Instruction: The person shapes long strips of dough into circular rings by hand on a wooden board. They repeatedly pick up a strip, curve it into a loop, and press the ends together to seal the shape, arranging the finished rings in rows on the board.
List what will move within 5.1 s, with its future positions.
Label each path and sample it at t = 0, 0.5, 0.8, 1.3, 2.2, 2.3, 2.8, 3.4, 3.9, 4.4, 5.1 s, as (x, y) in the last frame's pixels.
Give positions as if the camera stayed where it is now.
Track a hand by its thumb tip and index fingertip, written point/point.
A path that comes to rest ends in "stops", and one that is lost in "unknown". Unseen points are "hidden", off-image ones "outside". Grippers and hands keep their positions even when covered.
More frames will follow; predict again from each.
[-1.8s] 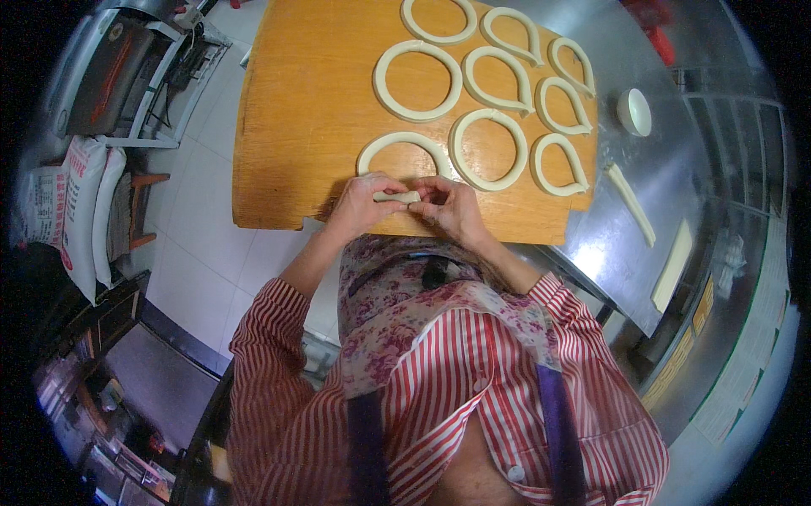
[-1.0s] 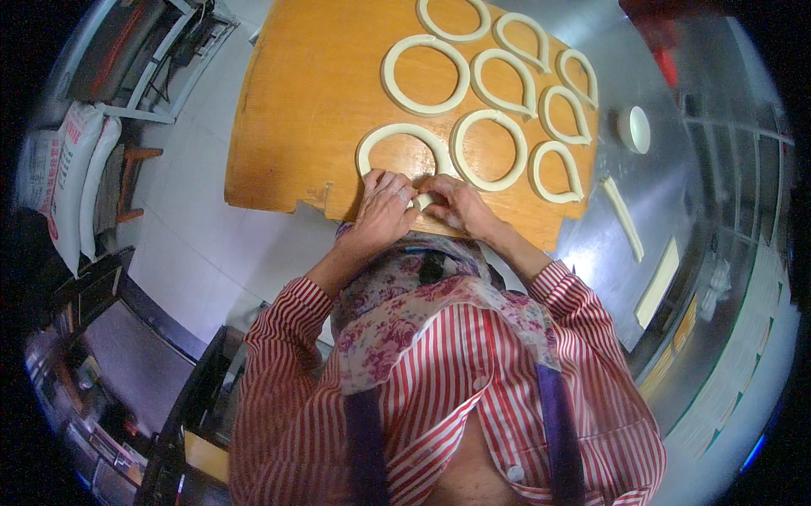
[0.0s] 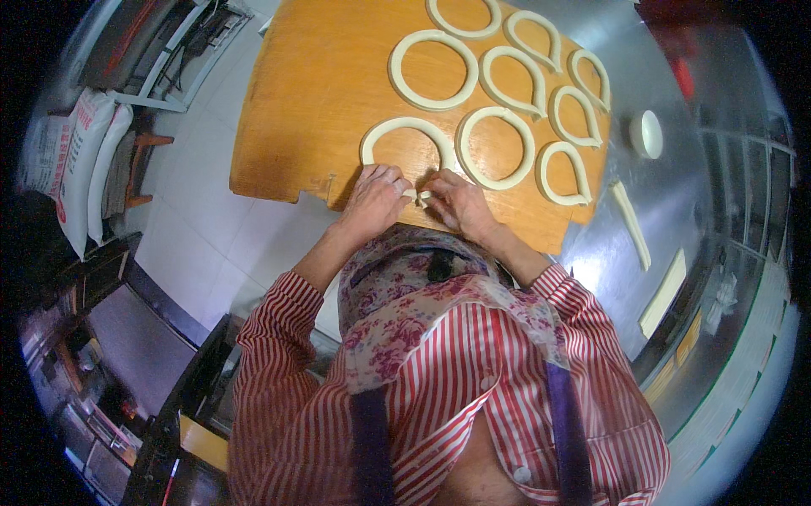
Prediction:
left hand: (406, 201)/(408, 186) (413, 191)/(408, 183) (414, 187)/(413, 180) (414, 193)/(414, 185) (403, 211)/(407, 194) (407, 208)/(409, 191) (415, 198)/(415, 187) (410, 203)/(415, 188) (400, 194)/(414, 164) (424, 189)/(427, 171) (405, 214)/(413, 190)
right hand: (432, 202)/(429, 188) (433, 193)/(431, 181) (434, 192)/(429, 181) (428, 197)/(426, 185) (431, 218)/(427, 196) (433, 215)/(430, 194) (430, 196)/(429, 186) (428, 207)/(426, 185) (420, 206)/(420, 193) (438, 216)/(434, 198) (443, 157)/(451, 132)

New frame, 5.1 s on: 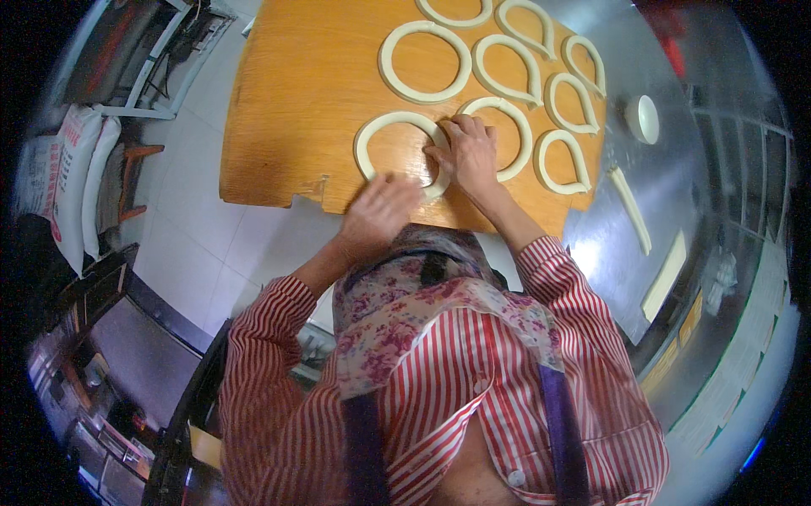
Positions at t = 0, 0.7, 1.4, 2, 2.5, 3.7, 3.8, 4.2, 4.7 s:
left hand: (401, 211)/(408, 187) (352, 178)/(354, 165) (410, 138)/(417, 115) (407, 138)/(412, 109) (377, 147)/(373, 121) (410, 137)/(413, 119) (410, 136)/(413, 118) (401, 198)/(403, 183) (407, 224)/(408, 209)
right hand: (437, 151)/(443, 124) (467, 179)/(465, 165) (428, 141)/(424, 125) (439, 151)/(437, 128) (402, 138)/(392, 119) (437, 150)/(432, 126) (442, 153)/(436, 128) (419, 222)/(416, 205) (429, 163)/(434, 130)

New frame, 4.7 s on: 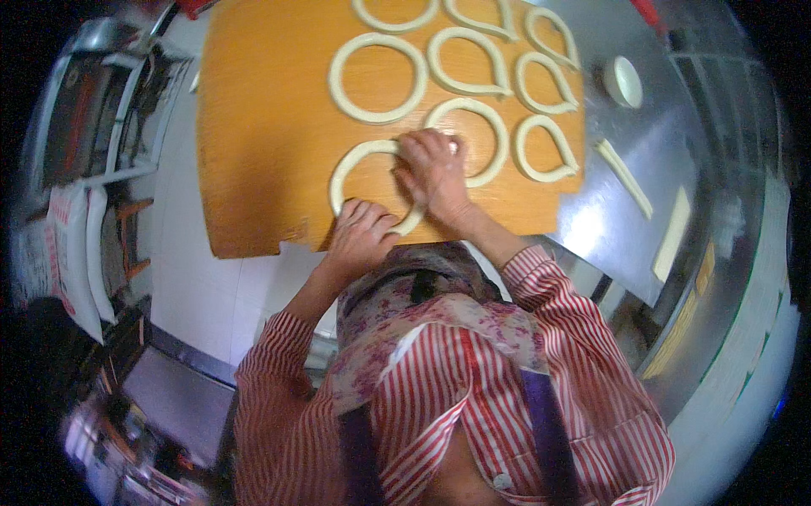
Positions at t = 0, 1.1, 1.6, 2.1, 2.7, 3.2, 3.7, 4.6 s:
pale dough ring: (378, 188) (320, 184) stops
long pale dough strip: (623, 181) (623, 174) (624, 185) (609, 189) (320, 5) outside outside (210, 5)
left hand: (394, 238)/(391, 223) (575, 177)/(585, 150) (566, 170)/(573, 148) (556, 163)/(558, 155) (220, 40)/(216, 31) (206, 36)/(194, 32) (217, 13)/(215, 8) (230, 37)/(235, 19)
right hand: (404, 175)/(401, 142) (603, 202)/(617, 185) (614, 215)/(622, 197) (631, 212)/(630, 202) (464, 5)/outside (283, 7)/outside outside (275, 10)/(278, 3)

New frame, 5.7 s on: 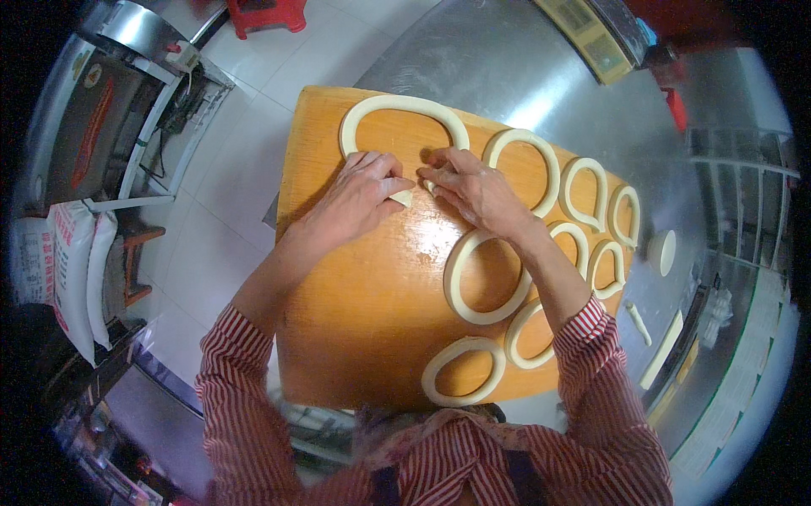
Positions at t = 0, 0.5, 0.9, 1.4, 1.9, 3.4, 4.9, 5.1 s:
long pale dough strip: (403, 145) (405, 143) (406, 145) (404, 145) (405, 144) (436, 140) (407, 162) (409, 163)
left hand: (398, 208)/(406, 186) (401, 188)/(398, 174) (422, 208)/(411, 185) (416, 207)/(412, 176) (405, 193)/(406, 178) (459, 190)/(449, 173) (416, 213)/(416, 201) (418, 215)/(418, 203)
right hand: (439, 192)/(427, 170) (410, 200)/(414, 161) (445, 192)/(432, 171) (438, 185)/(433, 160) (436, 180)/(435, 163) (488, 183)/(482, 162) (441, 209)/(435, 193) (440, 211)/(433, 199)

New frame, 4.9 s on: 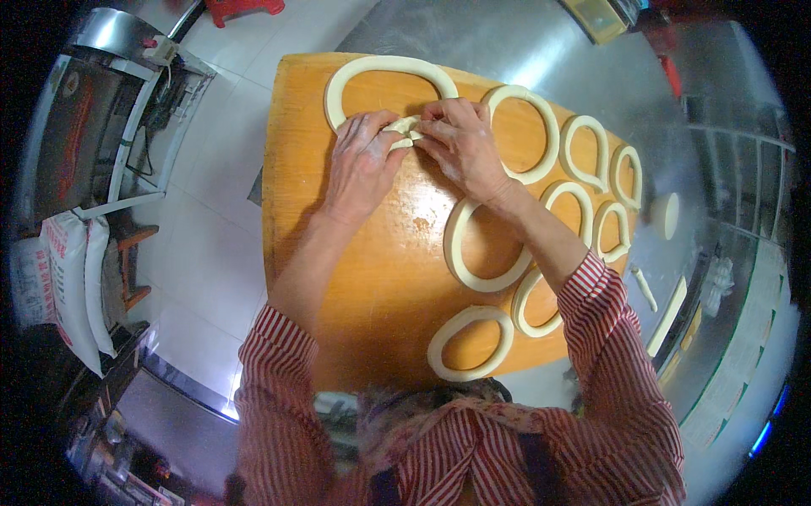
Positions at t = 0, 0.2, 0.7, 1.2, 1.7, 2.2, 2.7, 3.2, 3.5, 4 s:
long pale dough strip: (390, 100) (392, 101) (395, 100) (395, 99) (395, 97) (395, 102) (393, 96) (392, 157) stops
left hand: (401, 151)/(400, 137) (403, 153)/(402, 140) (402, 155)/(402, 140) (390, 142)/(403, 101) (413, 132)/(408, 104) (428, 190)/(430, 155) (333, 98)/(323, 64) (353, 120)/(357, 85) (392, 108)/(401, 79) (389, 107)/(402, 83)
right hand: (426, 146)/(419, 129) (425, 148)/(418, 135) (423, 166)/(423, 145) (418, 160)/(417, 148) (445, 168)/(438, 142) (458, 96)/(468, 78) (432, 77)/(444, 58) (431, 125)/(432, 95) (414, 111)/(411, 91) (448, 135)/(448, 120)

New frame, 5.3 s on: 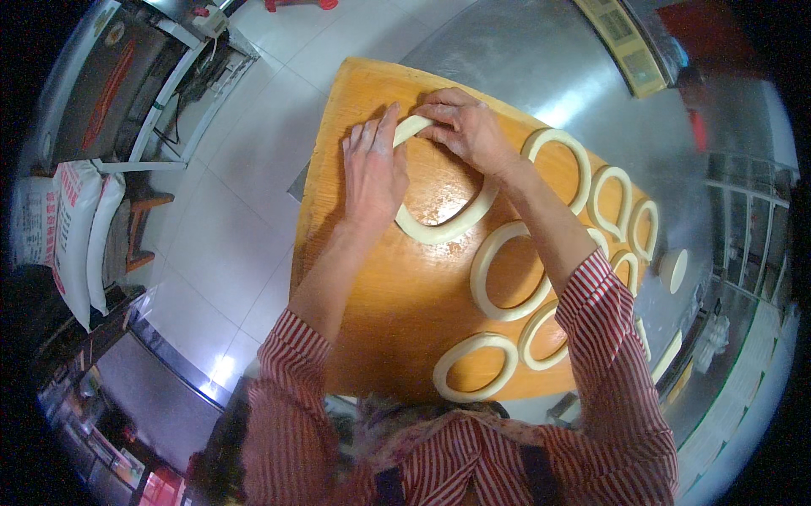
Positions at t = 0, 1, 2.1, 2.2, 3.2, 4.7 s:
long pale dough strip: (441, 178) (437, 180) (435, 179) (435, 178) (434, 177) (452, 158)
left hand: (398, 147)/(393, 104) (431, 125)/(422, 111) (432, 129)/(442, 101) (431, 128)/(442, 101) (406, 143)/(402, 105) (432, 110)/(433, 79)
right hand: (427, 132)/(417, 109) (445, 130)/(448, 119) (454, 134)/(452, 113) (454, 132)/(452, 112) (462, 211)/(462, 182) (452, 104)/(449, 86)

